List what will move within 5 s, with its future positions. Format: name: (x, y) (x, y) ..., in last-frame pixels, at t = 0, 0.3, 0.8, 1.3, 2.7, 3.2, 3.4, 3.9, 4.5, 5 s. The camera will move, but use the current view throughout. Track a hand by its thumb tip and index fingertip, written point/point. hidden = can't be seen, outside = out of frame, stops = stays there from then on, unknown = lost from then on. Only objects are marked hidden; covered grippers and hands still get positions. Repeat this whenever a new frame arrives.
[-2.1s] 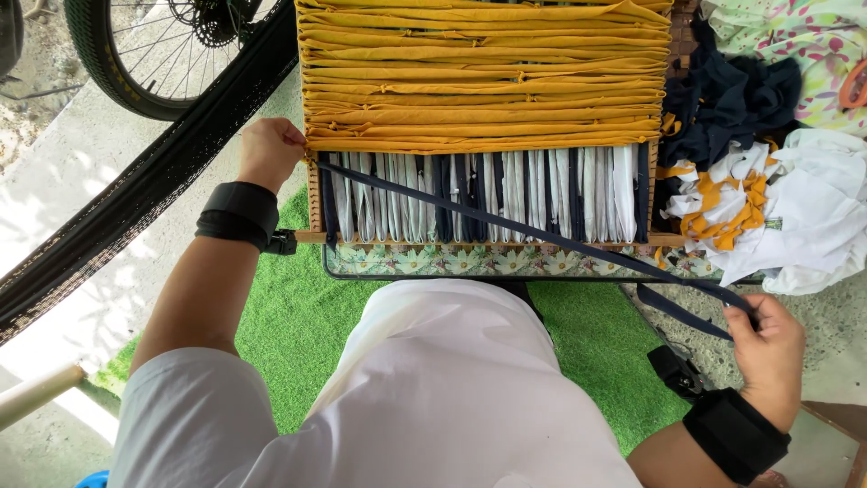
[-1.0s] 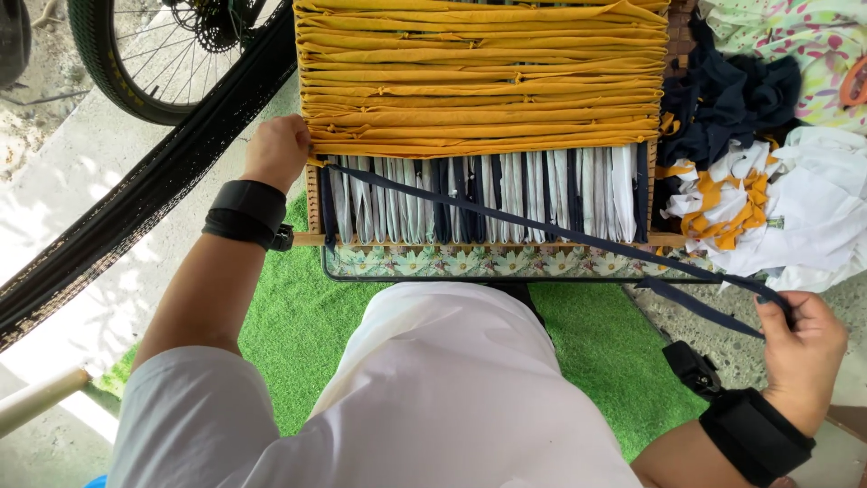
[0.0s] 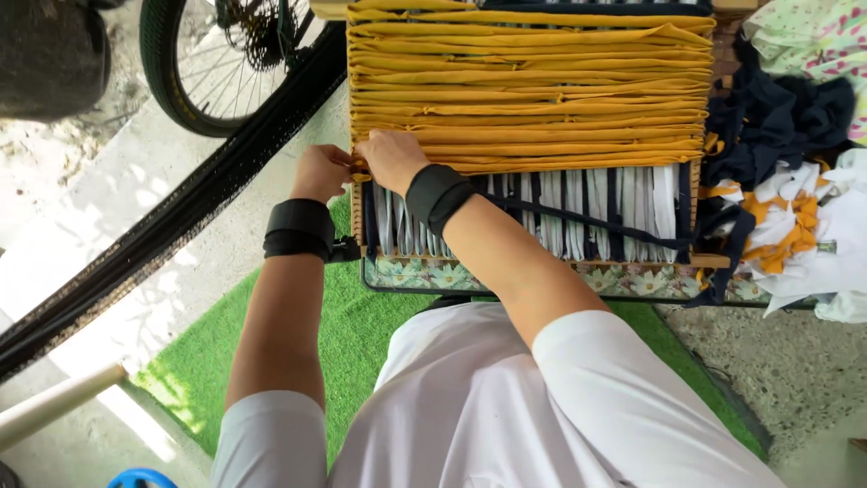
long navy fabric strip: (555, 213) (560, 213) (561, 212) (563, 215) (566, 209) (566, 211) (568, 210) (573, 207) (579, 214) (566, 199)
right hand: (372, 157)/(367, 155) (373, 154)/(372, 152) (357, 158)/(365, 155) (357, 151)/(362, 150) (373, 158)/(375, 154) (349, 177)/(339, 171) (363, 153)/(352, 153) (353, 156)/(336, 160) (421, 178)/(409, 173) (595, 216)/(604, 214)

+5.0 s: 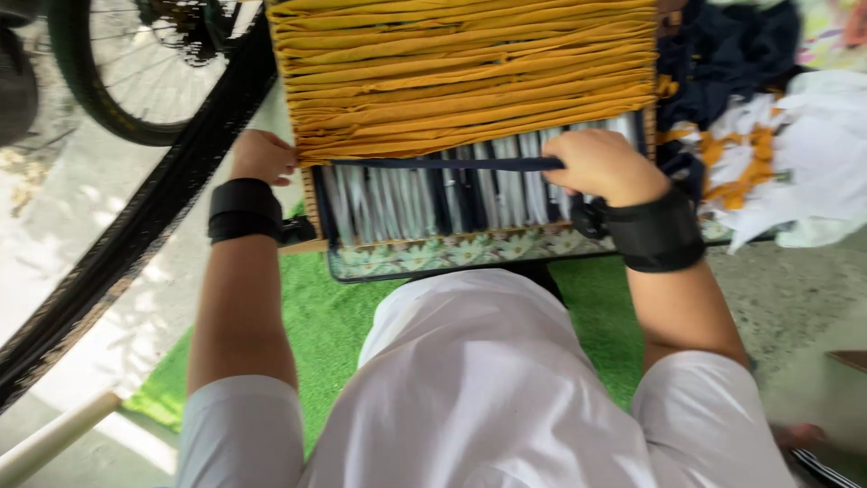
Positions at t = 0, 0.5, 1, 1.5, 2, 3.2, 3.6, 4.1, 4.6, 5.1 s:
long navy fabric strip: (522, 164) (565, 172) (620, 156) (650, 145) (632, 123) (545, 141) (552, 140) (558, 132) (578, 125) (583, 131)
left hand: (295, 154)/(293, 156) (286, 157)/(288, 161) (586, 163)/(585, 118) (634, 154)/(625, 150) (633, 126)/(619, 122) (618, 124)/(600, 132) (620, 133)/(634, 112) (626, 130)/(626, 121) (634, 126)/(637, 116) (568, 226)/(584, 203)
right hand: (550, 177)/(559, 174) (736, 184)/(728, 177) (801, 175)/(796, 159) (725, 140)/(735, 105) (656, 125)/(657, 116) (629, 178)/(636, 165) (617, 164)/(616, 155) (626, 171)/(635, 148) (657, 238)/(645, 229) (586, 244)/(575, 215)

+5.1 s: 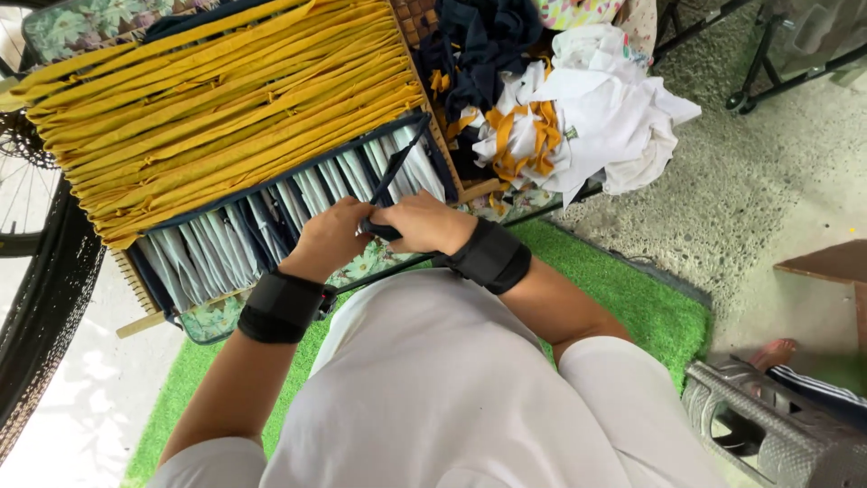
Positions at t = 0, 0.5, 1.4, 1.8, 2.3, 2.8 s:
long navy fabric strip: (345, 146) (330, 155) (345, 146) (370, 138) (371, 144) (349, 146)
navy fabric strip: hidden hidden outside outside (630, 88) (618, 94)
left hand: (368, 236)/(379, 210) (325, 219)/(331, 192) (416, 214)/(433, 200) (418, 203)/(428, 192) (400, 197)/(395, 183) (390, 179)/(388, 174)
right hand: (393, 247)/(375, 222) (479, 224)/(471, 228) outside outside (509, 99)/(511, 99) (494, 91)/(497, 88)

